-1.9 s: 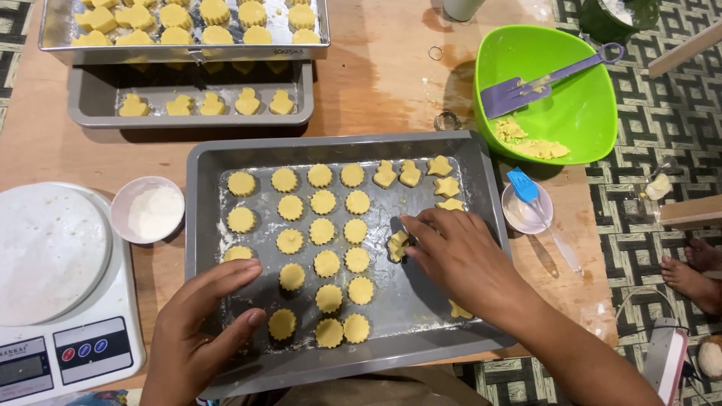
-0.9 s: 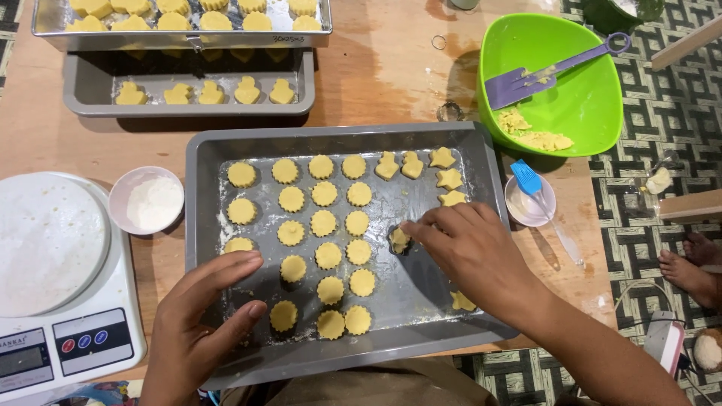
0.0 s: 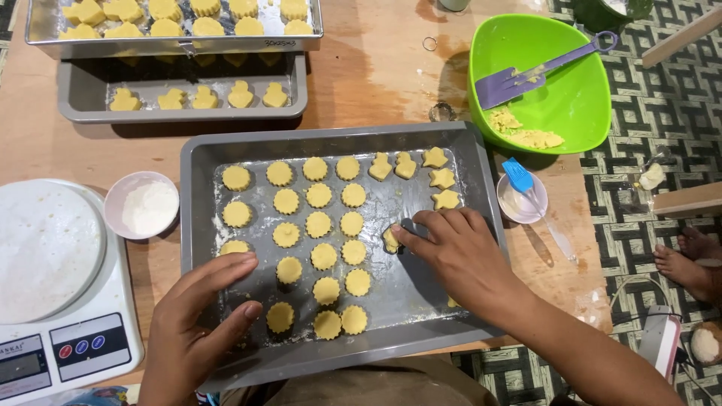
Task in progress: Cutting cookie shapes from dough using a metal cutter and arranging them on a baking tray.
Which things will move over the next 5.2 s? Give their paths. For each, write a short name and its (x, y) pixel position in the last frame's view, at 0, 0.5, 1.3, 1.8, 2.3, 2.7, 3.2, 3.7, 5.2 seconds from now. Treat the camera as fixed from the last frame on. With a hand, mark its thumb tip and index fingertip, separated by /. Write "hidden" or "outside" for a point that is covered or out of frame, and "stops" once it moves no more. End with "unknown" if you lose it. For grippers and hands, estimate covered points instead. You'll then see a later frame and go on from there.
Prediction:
right hand: (439, 248)/(397, 231) (445, 253)/(396, 240) (454, 258)/(395, 233) (454, 265)/(396, 245) (458, 251)/(399, 230) (454, 250)/(400, 222) (445, 259)/(401, 234) (433, 251)/(397, 233) (431, 245)/(394, 224)

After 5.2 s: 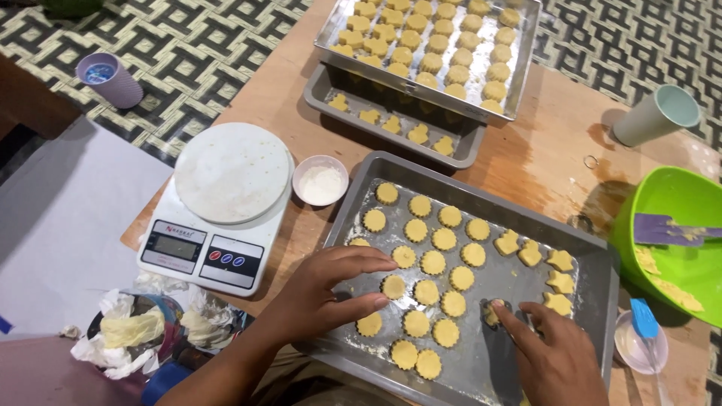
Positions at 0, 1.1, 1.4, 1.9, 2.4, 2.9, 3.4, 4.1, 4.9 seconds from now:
right hand: (520, 342)/(495, 302) (498, 352)/(505, 304) (494, 348)/(490, 304) (499, 342)/(496, 307) (500, 345)/(494, 321) (501, 344)/(501, 316) (496, 344)/(497, 315) (508, 333)/(512, 307) (510, 339)/(505, 320)

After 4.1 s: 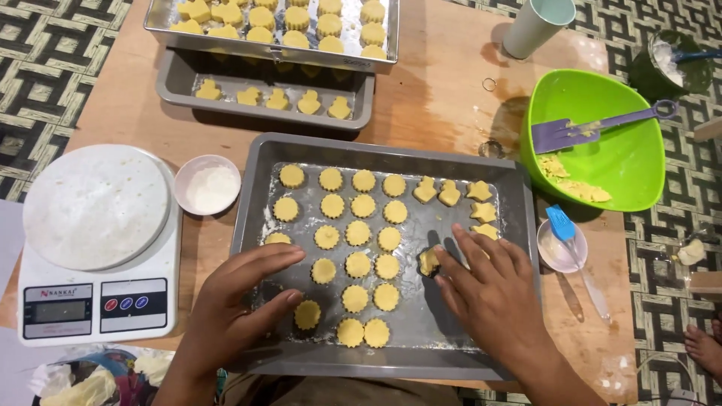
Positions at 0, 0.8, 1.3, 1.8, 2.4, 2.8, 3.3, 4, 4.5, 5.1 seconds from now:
metal cookie cutter filled with dough: (429, 263) (430, 262) (432, 264) (430, 265) (431, 265) (435, 281) (440, 301) (447, 239) (486, 257) (463, 265)
left hand: (298, 296)/(302, 256) (299, 296)/(301, 257) (299, 298)/(302, 259) (299, 298)/(302, 260) (299, 298)/(303, 260) (299, 300)/(304, 261) (312, 303)/(318, 266) (390, 287)/(402, 246) (443, 242)/(458, 215) (441, 258)/(465, 263)
right hand: (441, 278)/(437, 253) (444, 282)/(434, 267) (451, 286)/(433, 271) (460, 281)/(435, 259) (461, 287)/(433, 263) (450, 294)/(415, 259) (445, 289)/(428, 284) (442, 259)/(436, 227) (473, 276)/(488, 239) (455, 294)/(492, 281)

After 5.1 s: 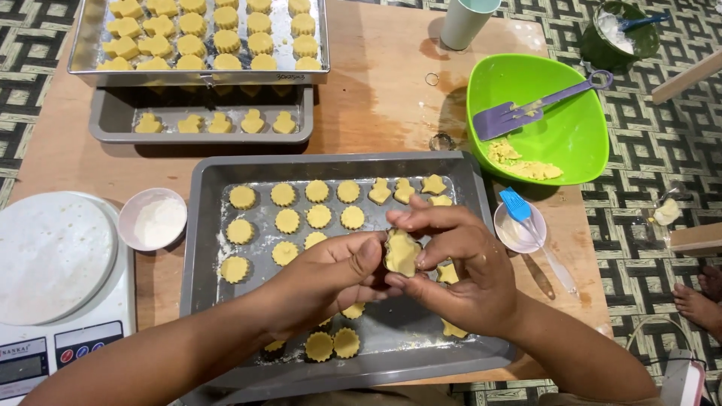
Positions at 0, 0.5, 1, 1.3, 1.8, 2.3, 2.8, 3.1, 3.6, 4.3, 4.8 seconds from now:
metal cookie cutter filled with dough: (402, 253) (384, 234) (350, 234) (285, 180) (300, 188) (300, 189) (298, 192) (296, 192) (282, 194) (303, 206) (346, 255)
small pinch of yellow dough: hidden hidden hidden hidden hidden hidden (518, 129) (545, 115) (562, 106) hidden hidden
left hand: (378, 249)/(413, 250) (371, 238)/(402, 209) (341, 237)/(365, 212) (271, 186)/(296, 158) (288, 193)/(311, 169) (288, 195)/(312, 171) (286, 197)/(307, 170) (283, 196)/(304, 171) (270, 201)/(288, 174) (293, 211)/(315, 187) (335, 256)/(364, 235)
right hand: (395, 282)/(423, 263) (407, 267)/(416, 225) (531, 134)/(529, 123) (502, 152)/(506, 138) (503, 160)/(507, 143) (501, 157)/(506, 153) (524, 130)/(526, 135) (551, 116)/(553, 123) (568, 105)/(557, 100) (505, 149)/(488, 141) (381, 264)/(363, 260)

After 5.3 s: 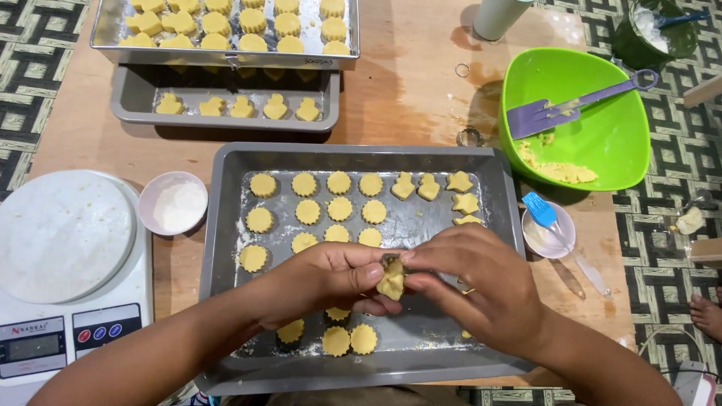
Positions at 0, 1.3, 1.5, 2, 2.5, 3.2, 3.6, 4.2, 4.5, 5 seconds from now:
metal cookie cutter filled with dough: (391, 276) (393, 276) (391, 276) (394, 278) (425, 261) (416, 254) (415, 250) (415, 254) stops
left hand: (383, 275)/(415, 264) (384, 272)/(392, 298) (381, 275)/(407, 279) (384, 276)/(408, 290) (349, 313)/(361, 227) (186, 360)/(187, 335) (198, 384)/(198, 318) (177, 385)/(209, 329) (180, 387)/(209, 330) (182, 380)/(210, 328)
right hand: (409, 283)/(409, 259) (404, 285)/(388, 250) (392, 277)/(384, 232) (403, 291)/(390, 223) (412, 293)/(416, 235) (417, 297)/(413, 238) (415, 294)/(413, 238) (417, 291)/(414, 243) (416, 296)/(412, 240) (421, 298)/(413, 248)

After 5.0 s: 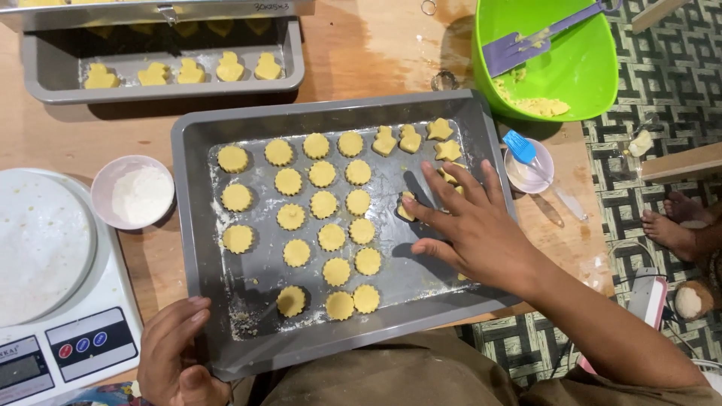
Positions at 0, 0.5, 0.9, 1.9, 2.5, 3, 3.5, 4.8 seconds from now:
left hand: (188, 372)/(205, 315) (188, 370)/(203, 314) (186, 369)/(205, 313) (188, 371)/(205, 316) (188, 371)/(204, 314) (189, 365)/(204, 313) (201, 359)/(205, 306) (190, 366)/(197, 308)
right hand: (416, 249)/(402, 202) (415, 258)/(401, 211) (415, 259)/(399, 214) (428, 240)/(413, 193) (408, 260)/(398, 203) (414, 261)/(402, 208) (424, 256)/(408, 208) (503, 111)/(496, 111)

